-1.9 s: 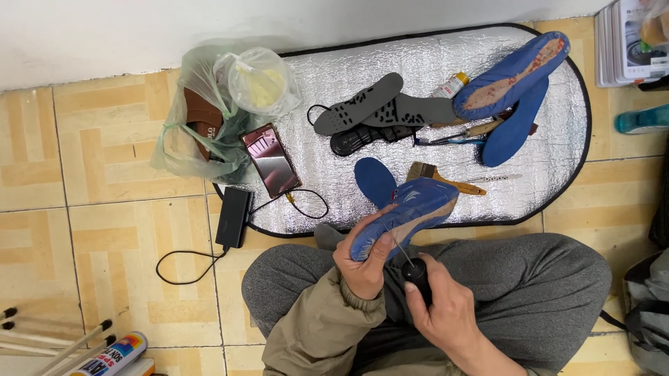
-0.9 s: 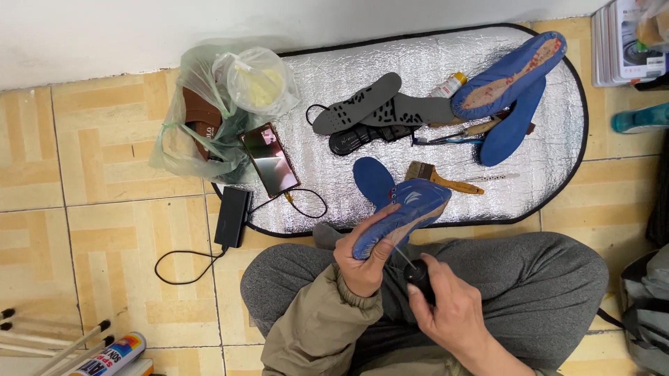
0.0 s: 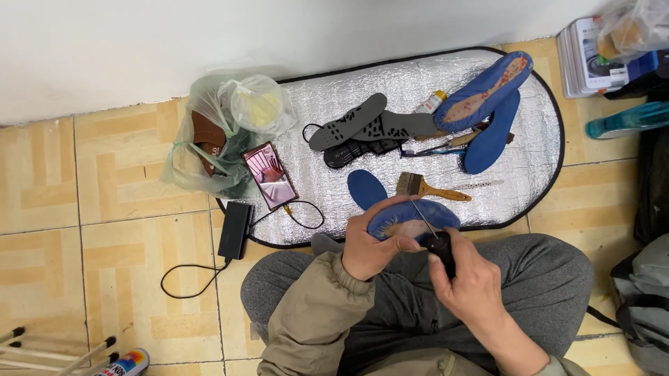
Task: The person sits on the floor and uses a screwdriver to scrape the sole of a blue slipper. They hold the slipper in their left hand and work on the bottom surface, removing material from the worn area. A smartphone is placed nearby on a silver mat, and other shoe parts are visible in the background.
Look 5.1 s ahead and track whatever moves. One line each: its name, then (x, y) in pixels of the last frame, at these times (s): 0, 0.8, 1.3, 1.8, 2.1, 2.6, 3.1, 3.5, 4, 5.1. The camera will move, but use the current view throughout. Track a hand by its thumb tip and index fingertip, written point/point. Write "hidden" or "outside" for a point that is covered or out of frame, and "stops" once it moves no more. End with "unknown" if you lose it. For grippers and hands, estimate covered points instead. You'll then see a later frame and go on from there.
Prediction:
blue slipper with tan underside: (413, 221) (418, 210) (418, 211) (424, 211) (423, 212) (426, 213) (422, 211) (425, 209) (410, 205) (434, 205)
black-handled screwdriver: (439, 242) (435, 245) (429, 247) (426, 246) (426, 247) (428, 246) (427, 252) (420, 261) (436, 262) (530, 230)
left hand: (419, 250)/(408, 199) (421, 223)/(407, 184) (414, 217)/(404, 183) (416, 218)/(403, 186) (413, 219)/(402, 185) (419, 218)/(410, 190) (411, 220)/(400, 186) (412, 225)/(400, 188) (359, 196)/(366, 181) (336, 188)/(354, 174)
right hand: (435, 259)/(447, 232) (433, 257)/(446, 230) (428, 259)/(438, 230) (426, 259)/(437, 229) (426, 260)/(436, 230) (426, 259)/(438, 232) (427, 265)/(435, 236) (422, 277)/(426, 248) (436, 276)/(440, 249) (510, 226)/(515, 195)

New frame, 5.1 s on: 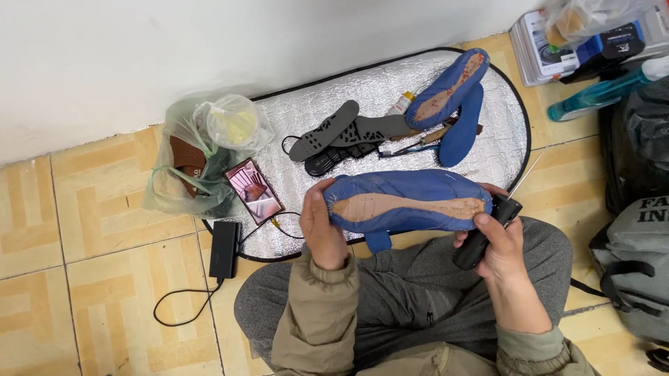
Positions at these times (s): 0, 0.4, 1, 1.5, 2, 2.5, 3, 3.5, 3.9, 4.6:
blue slipper with tan underside: (408, 203) (421, 228) (417, 247) (393, 243) (391, 239) stops
black-handled screwdriver: (499, 217) (493, 204) (470, 220) (467, 239) (466, 232) (451, 239) (440, 243) (434, 247) (431, 250) (435, 244)
left hand: (313, 195)/(328, 181) (413, 247)/(395, 211) (400, 232)/(387, 168) (386, 241)/(374, 177) (386, 239)/(371, 178) (392, 240)/(367, 178) (392, 240)/(361, 183) stops
right hand: (479, 215)/(482, 185) (467, 221)/(464, 186) (473, 239)/(472, 208) (470, 256)/(473, 219) (469, 249)/(475, 214) (452, 253)/(462, 223) (441, 256)/(451, 229) (436, 260)/(445, 231) (432, 264)/(439, 235) (434, 256)/(445, 228)

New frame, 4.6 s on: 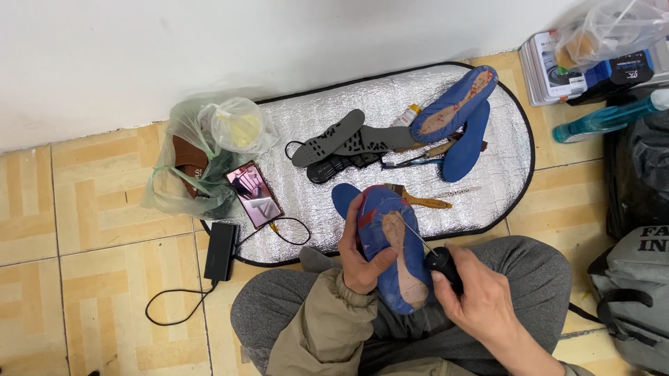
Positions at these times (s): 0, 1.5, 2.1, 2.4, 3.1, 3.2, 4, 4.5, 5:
black-handled screwdriver: (439, 260) (436, 262) (438, 261) (432, 266) (433, 266) (434, 266) (434, 265) (427, 272) (425, 272)
right hand: (437, 272)/(450, 244) (434, 276)/(447, 248) (438, 275)/(448, 248) (431, 280)/(439, 253) (434, 280)/(445, 253) (433, 278)/(444, 253) (432, 276)/(445, 251) (426, 284)/(436, 257) (424, 285)/(433, 258)

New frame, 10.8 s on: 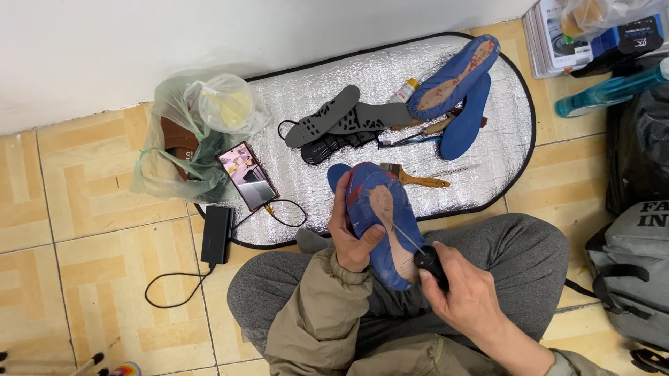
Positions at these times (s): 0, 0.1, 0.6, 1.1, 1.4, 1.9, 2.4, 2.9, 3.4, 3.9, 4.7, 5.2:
blue slipper with tan underside: (385, 226) (383, 227) (383, 226) (386, 230) (376, 244) (357, 250) (352, 251) (356, 251) (358, 251) (360, 251) (360, 252) (364, 247)
black-handled screwdriver: (428, 258) (431, 254) (427, 256) (433, 251) (457, 238) (456, 231) (452, 235) (460, 232) (454, 234) (449, 238) (459, 234) (463, 233)
left hand: (383, 229)/(350, 175) (382, 228)/(349, 175) (381, 228)/(349, 174) (383, 229)/(355, 175) (374, 231)/(366, 173) (362, 225)/(373, 178) (359, 225)/(371, 180) (363, 226)/(373, 180) (368, 230)/(377, 184) stops
right hand: (426, 269)/(436, 243) (429, 264)/(441, 238) (425, 267)/(436, 241) (432, 262)/(444, 235) (460, 252)/(467, 221) (460, 245)/(459, 207) (456, 248)/(453, 214) (464, 243)/(463, 212) (458, 246)/(459, 216) (453, 251)/(451, 221) (461, 242)/(463, 216) (466, 244)/(467, 213)

